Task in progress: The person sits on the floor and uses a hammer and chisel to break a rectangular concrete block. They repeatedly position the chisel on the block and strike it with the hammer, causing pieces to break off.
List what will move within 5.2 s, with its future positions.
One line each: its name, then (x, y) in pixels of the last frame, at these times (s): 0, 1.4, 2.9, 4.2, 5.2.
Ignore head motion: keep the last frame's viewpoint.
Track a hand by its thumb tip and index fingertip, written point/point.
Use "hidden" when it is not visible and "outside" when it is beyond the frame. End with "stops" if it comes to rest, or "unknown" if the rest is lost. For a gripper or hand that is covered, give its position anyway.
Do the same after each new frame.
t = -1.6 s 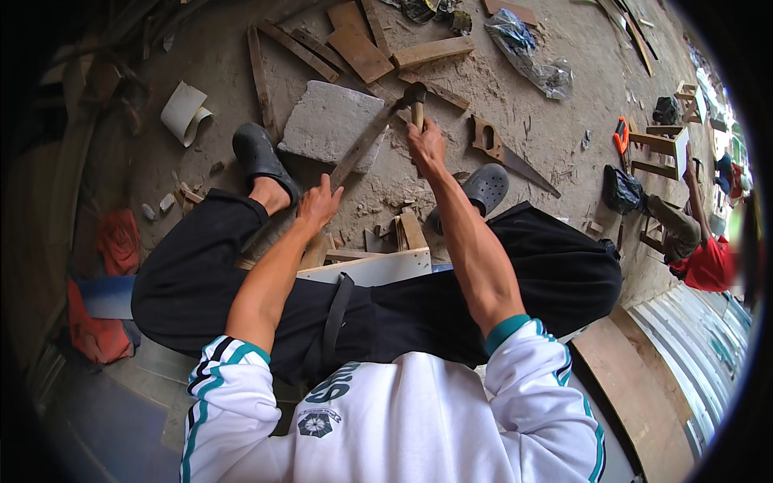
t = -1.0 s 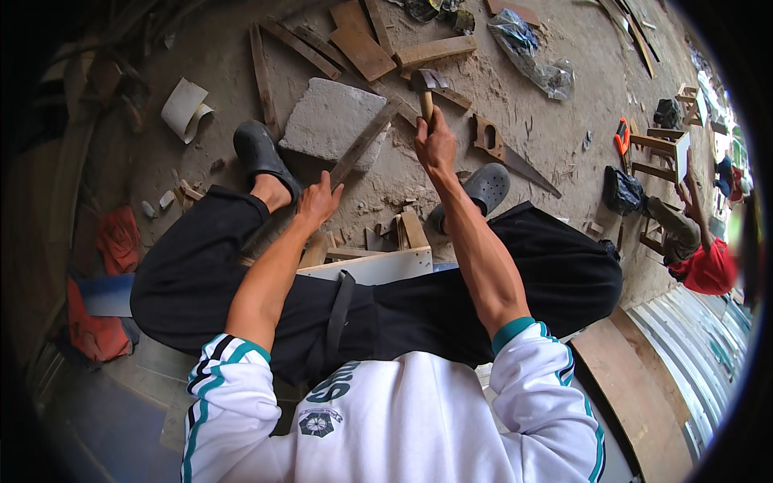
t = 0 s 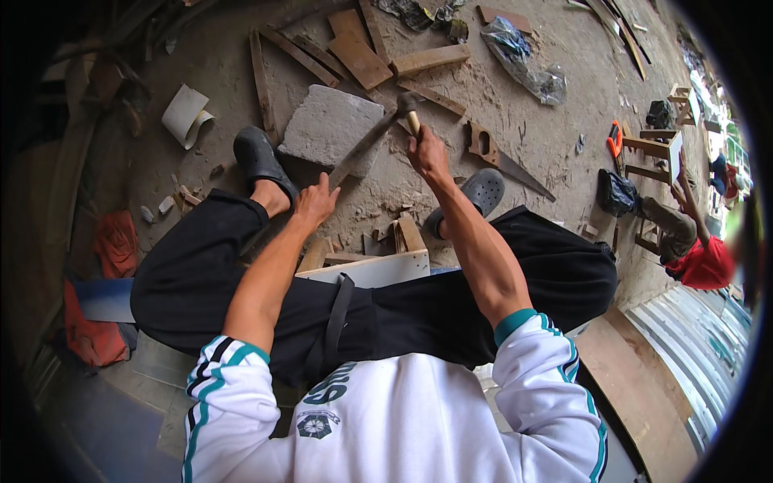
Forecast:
claw hammer with wooden handle: (411, 115) (437, 137) (483, 100) (563, 153) (556, 184)
long dark wooden stick: (338, 175) (347, 151) (390, 105) (558, 101) (516, 110)
left hand: (339, 189)/(323, 184) (346, 170)/(339, 175) (373, 135)/(358, 134) (574, 119)/(560, 116) (523, 127)/(514, 122)
right hand: (412, 132)/(419, 122) (432, 152)/(438, 158) (492, 119)/(490, 126) (568, 171)/(575, 174) (559, 197)/(563, 200)

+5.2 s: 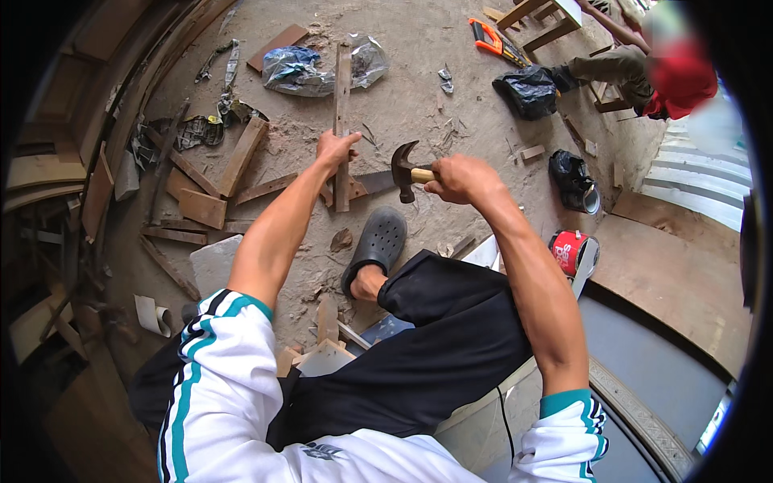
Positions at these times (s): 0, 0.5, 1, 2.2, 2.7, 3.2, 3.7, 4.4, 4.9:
claw hammer with wooden handle: (418, 175) (415, 174) (283, 215) (225, 190) (231, 244) (268, 245) (383, 266) (404, 209) (230, 233)
long dark wooden stick: (342, 127) (290, 188) (225, 247) (199, 260) (126, 247) (182, 231) (316, 159) (286, 173) (199, 290)
left hand: (361, 136)/(352, 137) (300, 204)/(294, 207) (237, 272)/(227, 257) (223, 273)/(220, 265) (166, 247)/(173, 246) (227, 240)/(228, 237) (338, 169)/(333, 179) (299, 179)/(311, 184) (218, 292)/(209, 280)
right hand: (429, 188)/(442, 182) (426, 188)/(439, 178) (301, 229)/(319, 204) (238, 215)/(258, 197) (255, 256)/(254, 235) (294, 256)/(293, 236) (404, 275)/(417, 269) (420, 227)/(438, 215) (248, 237)/(252, 218)

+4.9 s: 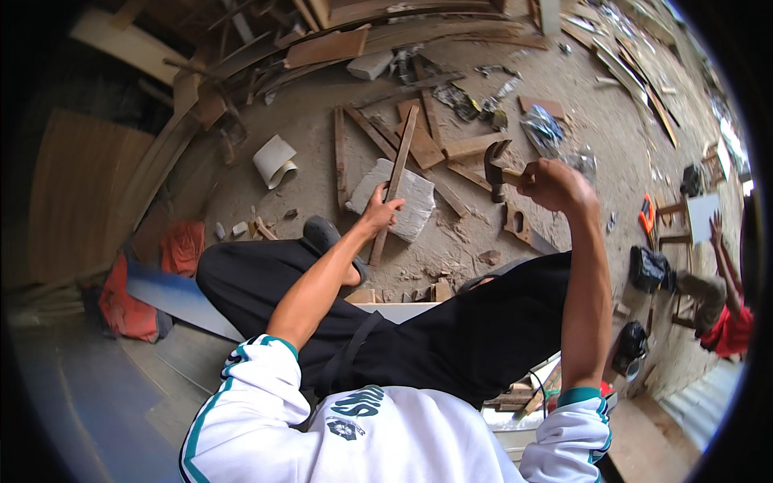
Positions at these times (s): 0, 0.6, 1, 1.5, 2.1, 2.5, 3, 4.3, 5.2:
claw hammer with wooden handle: (508, 175) (477, 208) (474, 201) (464, 196) (465, 198) (471, 196) (515, 199) (532, 233) (515, 256)
long dark wooden stick: (395, 181) (328, 176) (330, 159) (319, 170) stops
flat brown wooden slat: (422, 169) (422, 169) (422, 169) (422, 169) (422, 169) (422, 169) (422, 169) (430, 165) (373, 203)
left hand: (402, 198)/(393, 185) (342, 190)/(325, 187) (356, 184)/(332, 179) (334, 193)/(315, 182) (344, 207)/(327, 196) (356, 213)/(346, 204) (421, 203)/(417, 195) (471, 207)/(487, 193) (421, 218)/(433, 204)
right hand: (523, 188)/(527, 182) (491, 213)/(497, 209) (484, 208)/(490, 200) (476, 202)/(480, 195) (480, 210)/(488, 206) (485, 204)/(493, 201) (529, 215)/(532, 214) (541, 249)/(546, 244) (523, 273)/(529, 268)

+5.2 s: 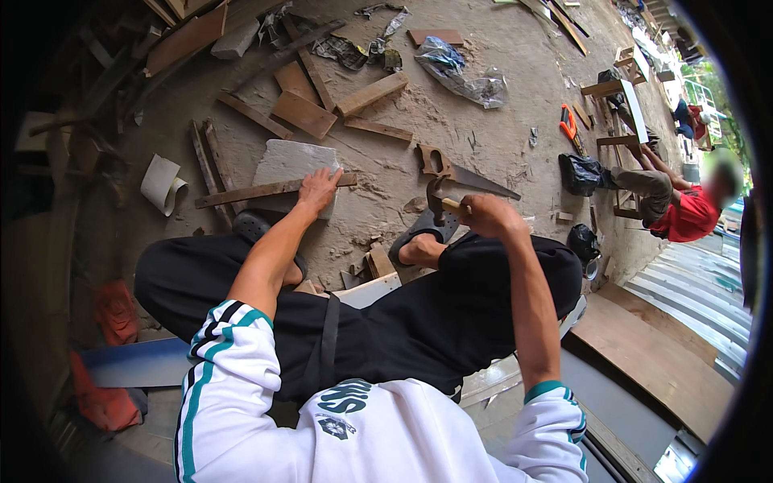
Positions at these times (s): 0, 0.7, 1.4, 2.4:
claw hammer with wooden handle: (448, 204) (434, 199) (407, 206) (410, 212)
left hand: (332, 188)/(340, 169) (306, 185)/(290, 157) (299, 196)/(289, 173) (290, 210)/(279, 184)
right hand: (462, 221)/(466, 213) (444, 217)/(456, 213) (407, 227)/(416, 225) (407, 225)/(416, 236)

